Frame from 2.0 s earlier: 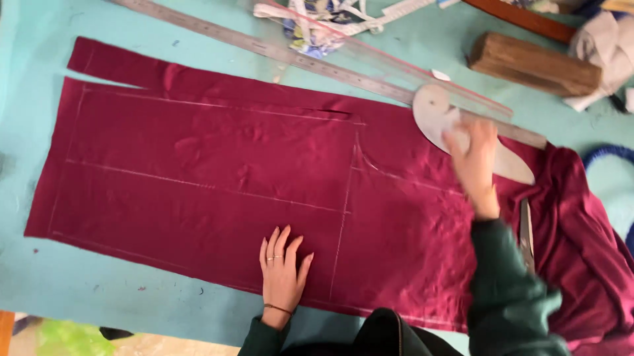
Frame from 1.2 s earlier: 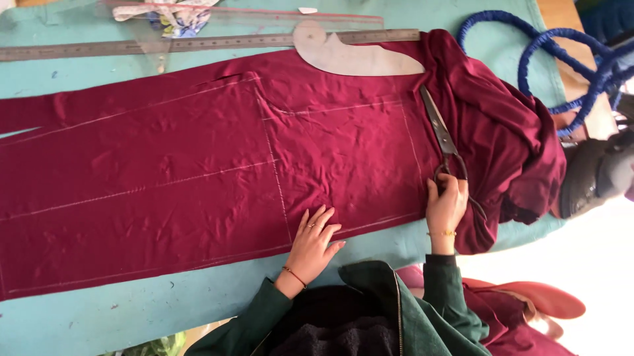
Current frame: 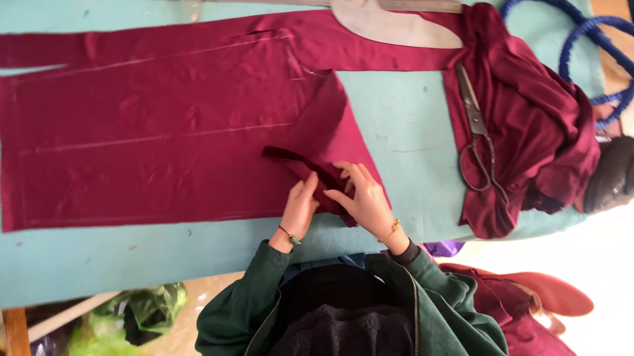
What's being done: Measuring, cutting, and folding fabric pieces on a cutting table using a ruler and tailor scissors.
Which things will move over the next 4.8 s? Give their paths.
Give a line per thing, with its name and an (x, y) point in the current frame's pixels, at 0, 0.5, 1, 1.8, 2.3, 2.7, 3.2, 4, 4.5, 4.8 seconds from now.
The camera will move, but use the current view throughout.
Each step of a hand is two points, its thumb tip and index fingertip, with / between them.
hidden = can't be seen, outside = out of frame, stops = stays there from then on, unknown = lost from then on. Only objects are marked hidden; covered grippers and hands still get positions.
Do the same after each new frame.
chalk-marked burgundy fabric panel: (193, 136) (183, 143) (168, 167) outside outside outside outside outside outside outside
left hand: (317, 174)/(307, 182) (303, 188)/(297, 186) (282, 288)/(281, 286) outside outside outside outside outside outside outside
right hand: (329, 192)/(336, 165) (308, 198)/(318, 182) (286, 299)/(292, 298) outside outside outside outside outside outside outside

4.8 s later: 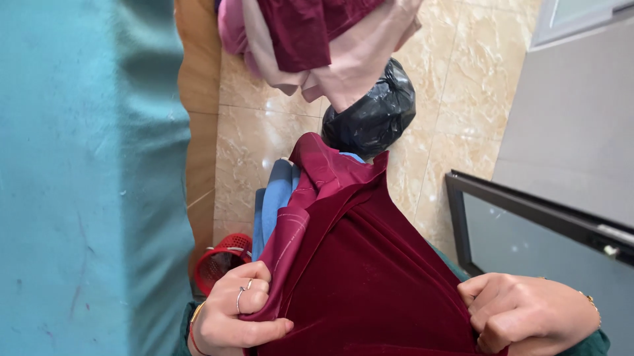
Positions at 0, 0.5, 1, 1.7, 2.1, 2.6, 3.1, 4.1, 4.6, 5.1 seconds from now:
chalk-marked burgundy fabric panel: (362, 262) (275, 242) (166, 310) outside outside stops
left hand: (262, 337)/(291, 323) (293, 317)/(301, 306) (231, 310)/(220, 293) (134, 326)/(116, 308) (139, 242)/(111, 229) (98, 175)/(53, 181) outside outside outside (91, 170)/(84, 162)
right hand: (500, 352)/(498, 349) (361, 270)/(327, 251) (259, 246)/(244, 255) unknown

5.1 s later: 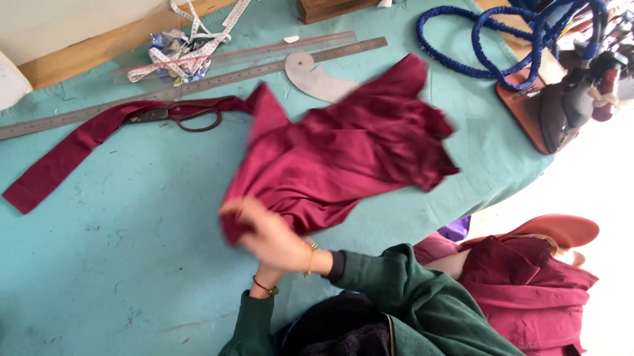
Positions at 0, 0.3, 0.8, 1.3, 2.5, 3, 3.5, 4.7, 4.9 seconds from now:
large burgundy velvet fabric: (342, 153) (298, 171) (248, 225) (250, 171) (193, 147) (233, 167) (217, 147) (230, 154) (233, 155)
left hand: (279, 238)/(283, 230) (187, 262)/(180, 248) (51, 337)/(10, 335) (108, 215)/(66, 213) outside (71, 220)/(67, 223) (151, 185)/(137, 181) (203, 231)/(179, 219) (218, 245)/(209, 243)
right hand: (250, 235)/(228, 210) (284, 243)/(269, 205) (396, 164)/(393, 142) (326, 96)/(324, 65) outside (341, 99)/(355, 101) (253, 97)/(245, 91) (326, 167)/(321, 159) (304, 214)/(297, 202)

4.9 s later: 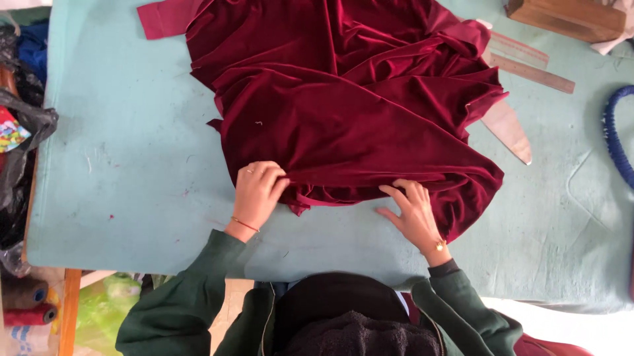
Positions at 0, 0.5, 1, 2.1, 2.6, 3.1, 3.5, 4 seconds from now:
large burgundy velvet fabric: (347, 104) (346, 112) (347, 97) (342, 81) outside (313, 45) (315, 119) (325, 118)
left hand: (291, 180)/(286, 174) (282, 116)/(279, 114) (309, 194)/(307, 185) (294, 175)/(284, 166) unknown
right hand: (382, 205)/(385, 191) (491, 153)/(489, 152) (422, 192)/(438, 167) (413, 166)/(416, 118) outside (598, 153)/(592, 130) (472, 262)/(463, 251) (494, 199)/(489, 202)

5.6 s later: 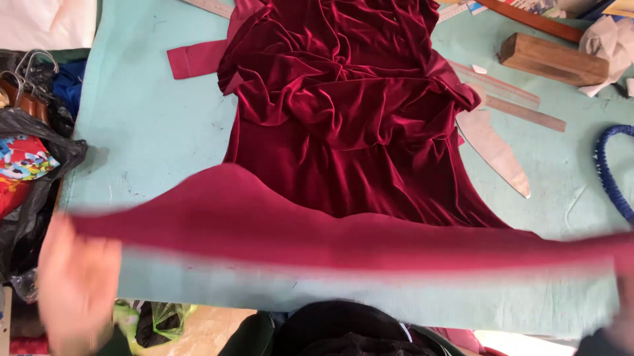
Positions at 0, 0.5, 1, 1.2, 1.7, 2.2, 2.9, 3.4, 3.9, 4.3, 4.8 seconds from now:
large burgundy velvet fabric: (342, 148) (348, 141) (354, 133) (347, 152) (347, 164) (350, 164) (353, 169) (348, 153) (349, 155) (351, 155) (351, 163)

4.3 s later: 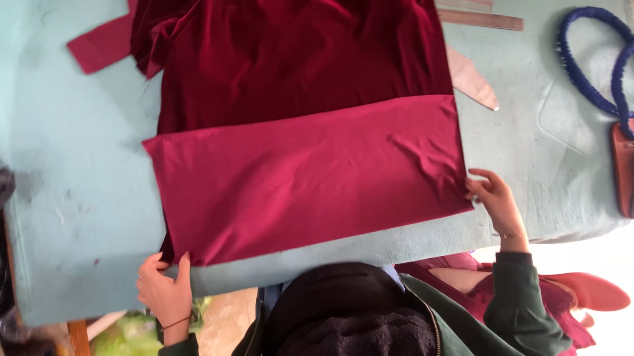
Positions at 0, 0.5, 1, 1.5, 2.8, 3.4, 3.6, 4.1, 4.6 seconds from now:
large burgundy velvet fabric: (307, 114) (309, 123) (304, 122) (303, 125) (293, 98) (290, 101) (298, 102) (292, 122) (302, 156)
left hand: (185, 256)/(162, 256) (179, 255)/(177, 261) (160, 248)/(164, 256) (168, 252)/(155, 233) (161, 74)/(162, 83) (153, 102)/(138, 98) (178, 145)/(166, 135) (145, 190)/(144, 192) outside
right hand: (469, 182)/(468, 172) (464, 191)/(466, 196) (474, 176)/(478, 181) (481, 179)/(486, 169) (288, 107)/(287, 93) (292, 104)/(291, 91) (346, 103)/(350, 86) (443, 132)/(444, 126) (568, 199)/(557, 191)

